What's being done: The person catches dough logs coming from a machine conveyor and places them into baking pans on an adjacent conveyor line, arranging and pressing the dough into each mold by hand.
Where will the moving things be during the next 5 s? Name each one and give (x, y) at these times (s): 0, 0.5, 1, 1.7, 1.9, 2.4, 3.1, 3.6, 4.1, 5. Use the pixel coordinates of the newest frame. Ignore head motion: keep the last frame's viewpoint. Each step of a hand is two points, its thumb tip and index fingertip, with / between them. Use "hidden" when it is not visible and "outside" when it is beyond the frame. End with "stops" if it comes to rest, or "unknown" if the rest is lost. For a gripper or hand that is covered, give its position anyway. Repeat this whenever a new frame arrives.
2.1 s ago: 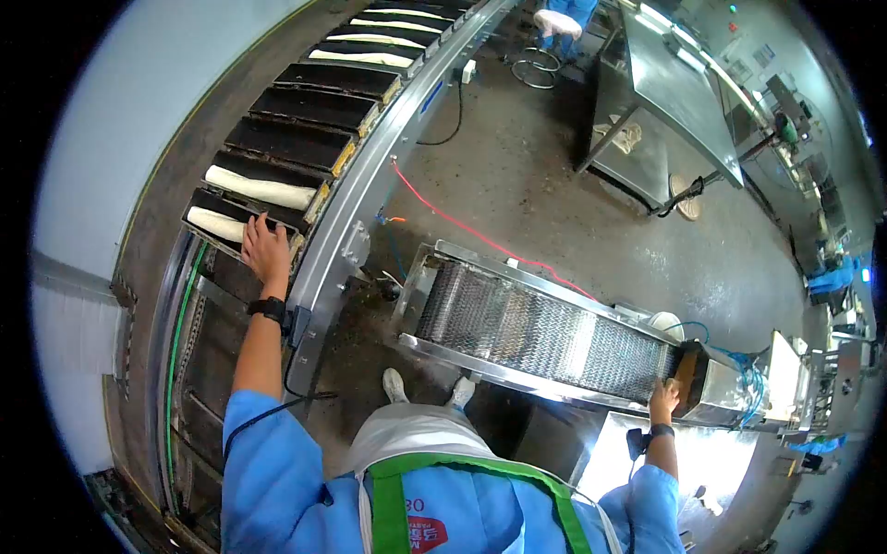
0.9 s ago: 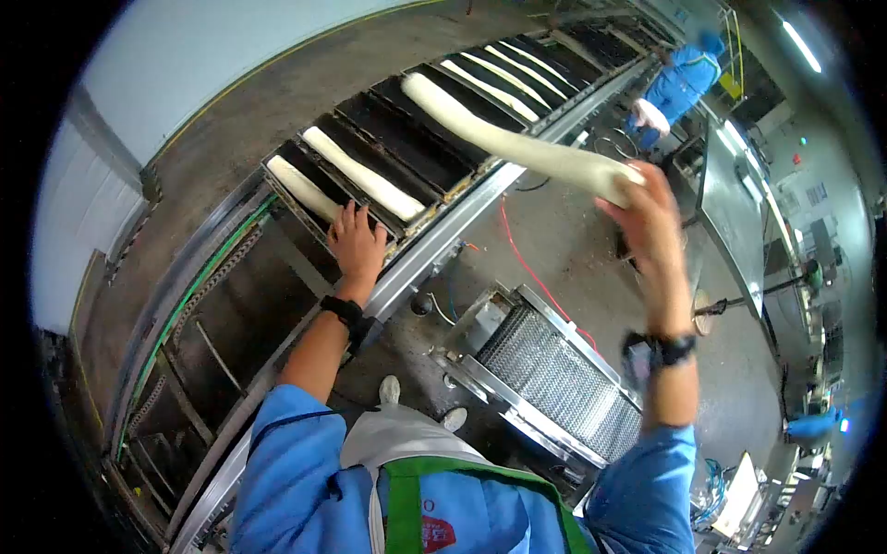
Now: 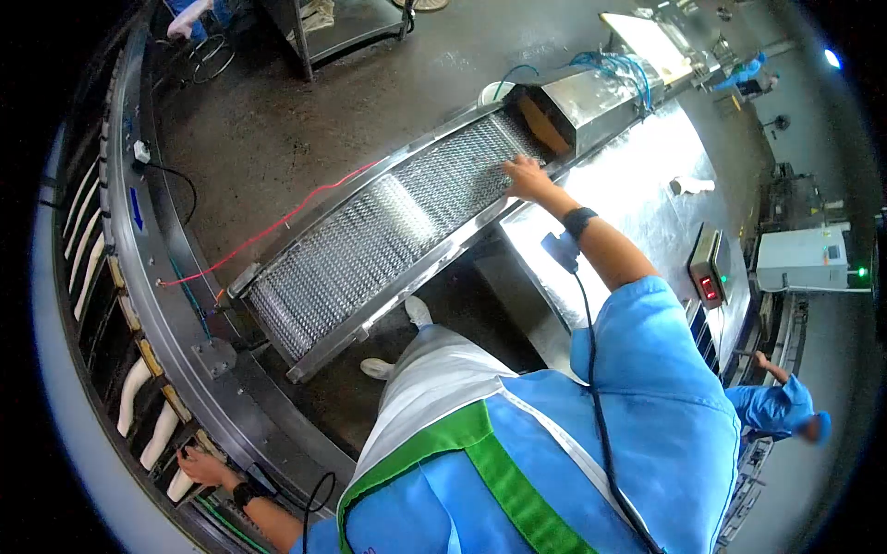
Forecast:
white dough log: hidden hidden (518, 117) (119, 385) (129, 398) (129, 398) (141, 404) (136, 397) stops
white dough log: hidden hidden hidden hidden hidden hidden hidden (432, 11) (89, 241) (95, 294)
black five-slot baking pan: (136, 395) (128, 399) (156, 431) (144, 449) (146, 449) (145, 442) (151, 436) (146, 431) (142, 429) (138, 415)
left hand: (184, 447)/(177, 449) (187, 468)/(183, 472) (227, 498)/(221, 501) (217, 512)/(209, 515) (219, 511)/(211, 515) (162, 450)/(152, 448) (143, 380)/(142, 387) (139, 340)/(125, 360) (125, 337)/(117, 357) (136, 183)/(126, 182)
right hand: (507, 195)/(501, 169) (519, 148)/(511, 135) (504, 98)/(495, 88) (120, 376)/(103, 360) (172, 368)/(158, 357) (360, 205)/(357, 192) (521, 115)/(512, 93) outside unknown

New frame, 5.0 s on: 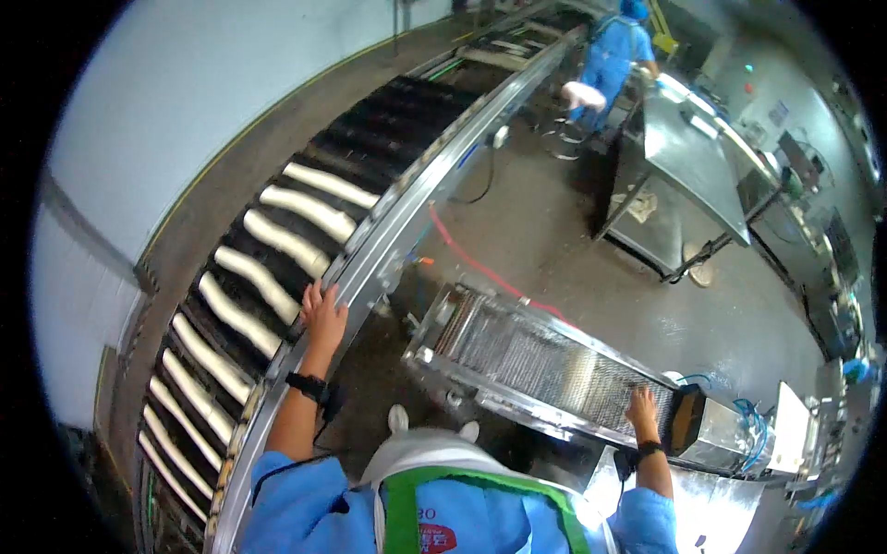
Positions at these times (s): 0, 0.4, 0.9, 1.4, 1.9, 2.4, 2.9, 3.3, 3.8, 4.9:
white dough log: hidden hidden (669, 364) (499, 118) (339, 161) (370, 146) (371, 159) stops
white dough log: hidden hidden hidden hidden hidden hidden hidden hidden (569, 142) (404, 118)
black five-slot baking pan: (388, 127) (388, 127) (388, 127) (388, 127) (398, 121) (425, 108) (442, 96) (432, 101) (420, 104) (432, 110)
left hand: (343, 306)/(335, 287) (428, 295)/(425, 275) (409, 263)/(405, 247) (396, 201)/(383, 186) (384, 173)/(368, 175) (413, 163)/(402, 159) (425, 140)/(414, 133) (417, 141)/(410, 133) (418, 144)/(412, 136) (428, 134)/(423, 128)
right hand: (629, 404)/(635, 389) (660, 420)/(664, 415) (669, 356)/(672, 351) (575, 130)/(575, 116) (507, 196)/(498, 183) (647, 316)/(651, 302) (660, 325)/(664, 327) (653, 317)/(656, 314) (630, 150)/(633, 147) (586, 254)/(587, 250)

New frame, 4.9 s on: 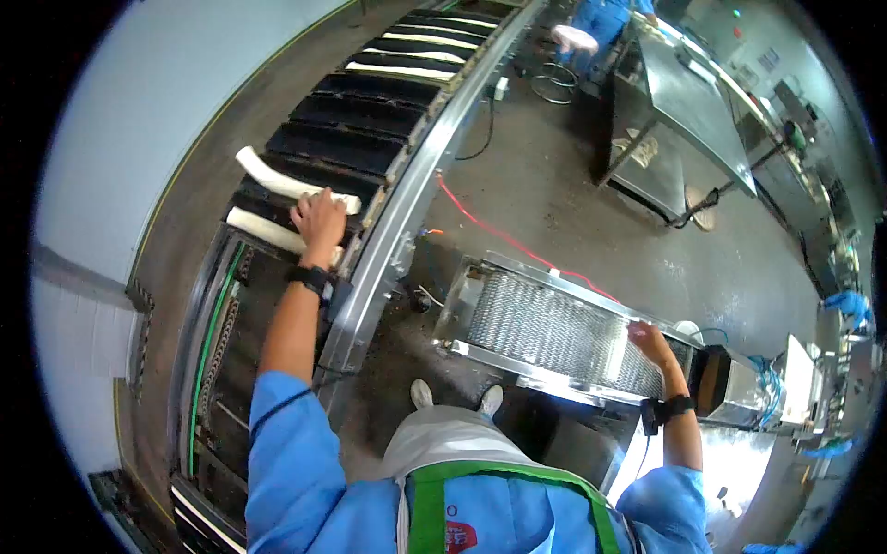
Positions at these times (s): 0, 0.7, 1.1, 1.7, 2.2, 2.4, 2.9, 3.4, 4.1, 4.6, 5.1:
white dough log: (294, 186) (294, 221) (271, 251) (262, 247) stops
white dough log: hidden hidden (698, 379) (651, 276) (281, 197) (281, 197) (297, 187) (282, 200) stops
white dough log: hidden hidden hidden hidden hidden hidden hidden hidden (622, 100) (320, 164) (320, 164)
black five-slot baking pan: (333, 159) (334, 186) (315, 212) (287, 216) (273, 211) (281, 208) (302, 192) (306, 196) (293, 158) (268, 152) (355, 151)
left hand: (337, 205)/(327, 196) (358, 239)/(345, 231) (345, 263)/(339, 261) (345, 257)/(340, 258) (345, 253)/(341, 252) (345, 250)/(340, 248) (344, 199)/(337, 194) (348, 214)/(340, 214) (348, 196)/(336, 191) (344, 194)/(334, 189) (363, 187)/(352, 186)
right hand: (628, 337)/(629, 329) (686, 381)/(690, 363) (676, 377)/(681, 368) (749, 251)/(747, 231) (363, 236)/(361, 211) (455, 260)/(451, 242) (661, 365)/(669, 353) (700, 366)/(705, 354) (702, 88)/(699, 75) (425, 174)/(413, 150) (641, 296)/(644, 278)

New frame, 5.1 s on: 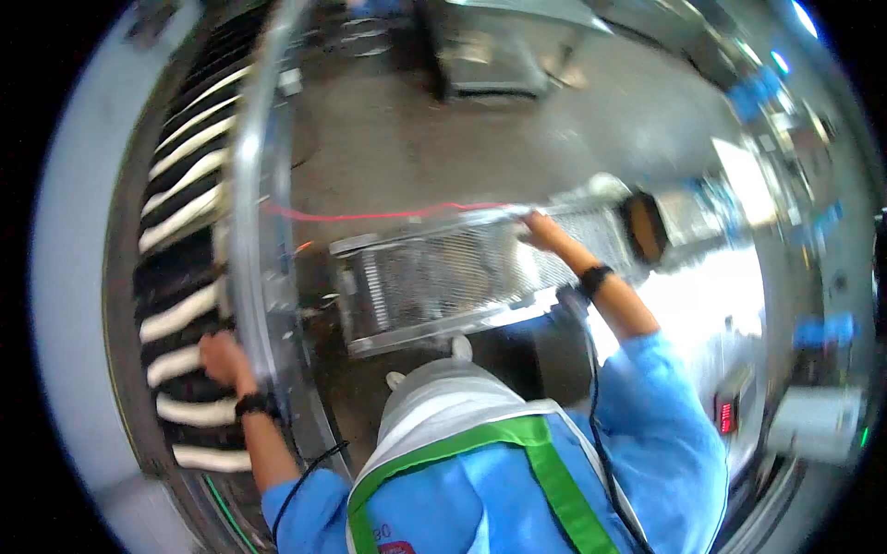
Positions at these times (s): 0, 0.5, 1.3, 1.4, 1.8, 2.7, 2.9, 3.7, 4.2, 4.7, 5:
white dough log: hidden hidden (539, 221) (360, 260) (153, 324) stops
white dough log: hidden hidden hidden hidden hidden hidden hidden (590, 96) outside (200, 86) (200, 86)
black five-slot baking pan: (183, 360) (187, 362) (186, 411) (187, 420) (173, 422) (176, 428) stops
left hand: (216, 340)/(210, 340) (213, 334)/(203, 338) (222, 381)/(215, 382) (224, 387)/(217, 388) (220, 391)/(213, 393) (256, 230)/(238, 225) (281, 218)/(263, 212) (231, 226)/(219, 224) (219, 149)/(217, 142) (222, 128)/(215, 125) (240, 82)/(227, 81)
right hand: (516, 241)/(511, 219) (603, 259)/(599, 242) (611, 136)/(606, 107) (536, 101)/(529, 58) (203, 284)/(192, 258) (544, 193)/(542, 191) (584, 193)/(585, 177) (592, 110)/(595, 98) outside (268, 36)/(271, 28) (398, 32)/(396, 30)

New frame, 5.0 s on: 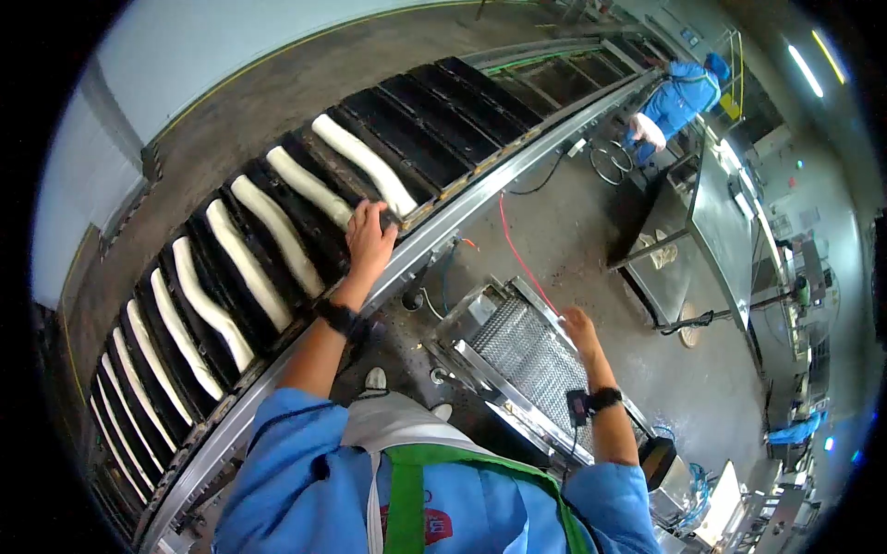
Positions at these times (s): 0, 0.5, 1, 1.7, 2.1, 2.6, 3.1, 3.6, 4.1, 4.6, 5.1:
white dough log: (363, 163) (339, 156) (326, 155) (355, 150) stops
white dough log: hidden hidden (654, 452) (560, 177) (408, 135) stops
white dough log: hidden hidden hidden hidden hidden hidden hidden (645, 414) (581, 142) (429, 102) (425, 109)
black five-slot baking pan: (423, 134) (431, 125) (438, 128) (414, 136) (412, 134) (450, 119) (468, 116) (459, 118) (435, 116) (428, 113) (427, 123)
left hand: (388, 227)/(381, 207) (397, 203)/(386, 187) (400, 206)/(398, 179) (402, 203)/(398, 182) (404, 194)/(401, 175) (433, 173)/(429, 160) (451, 162)/(444, 152) (444, 166)/(434, 156) (432, 172)/(423, 162) (420, 173)/(411, 163) (465, 146)/(462, 137)
right hand: (558, 323)/(562, 314) (630, 453)/(640, 445) (638, 431)/(639, 428) (673, 201)/(675, 187) (466, 231)/(464, 217) (595, 392)/(608, 382) (622, 446)/(628, 435) (642, 415)/(652, 410) (669, 165)/(669, 158) (551, 232)/(552, 225) (617, 424)/(626, 419)

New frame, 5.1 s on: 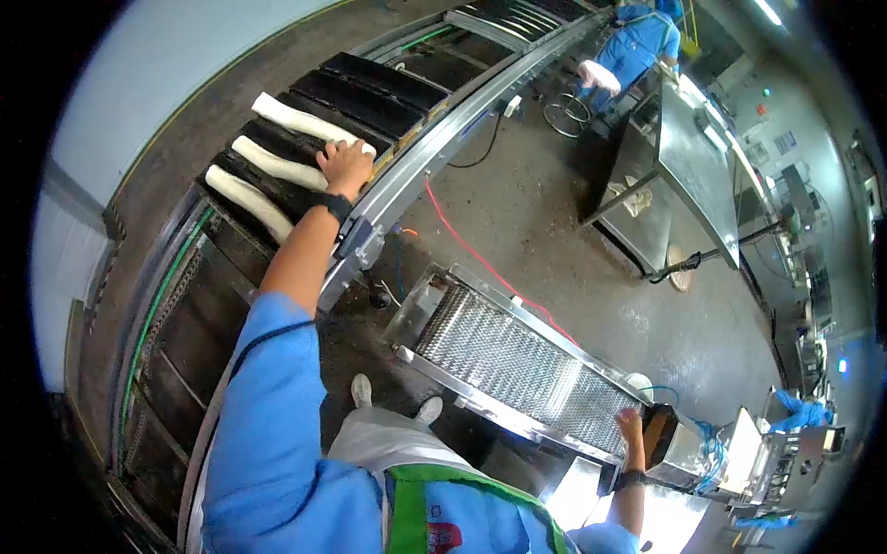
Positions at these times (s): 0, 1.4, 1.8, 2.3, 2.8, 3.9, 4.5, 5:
white dough log: (310, 126) (236, 210) stops
white dough log: hidden (474, 212) (245, 170) (271, 157) (263, 195) (144, 366) stops
white dough log: hidden hidden hidden hidden hidden (218, 420) (155, 284) (172, 315)
black five-slot baking pan: (322, 138) (210, 238) (198, 235) (255, 205) (245, 252) (164, 369) (134, 379) (145, 410)
left hand: (363, 156)/(360, 146) (309, 247)/(305, 240) (306, 250)/(301, 241) (315, 180)/(312, 173) (315, 225)/(307, 218) (244, 335)/(238, 329) (258, 323)/(249, 306) (403, 293)/(406, 274)
right hand: (611, 417)/(620, 410) (623, 238)/(646, 197) (351, 262)/(352, 231) (598, 398)/(609, 387) (620, 440)/(632, 426) (446, 351)/(458, 323) (510, 347)/(513, 328) (593, 465)/(604, 469)

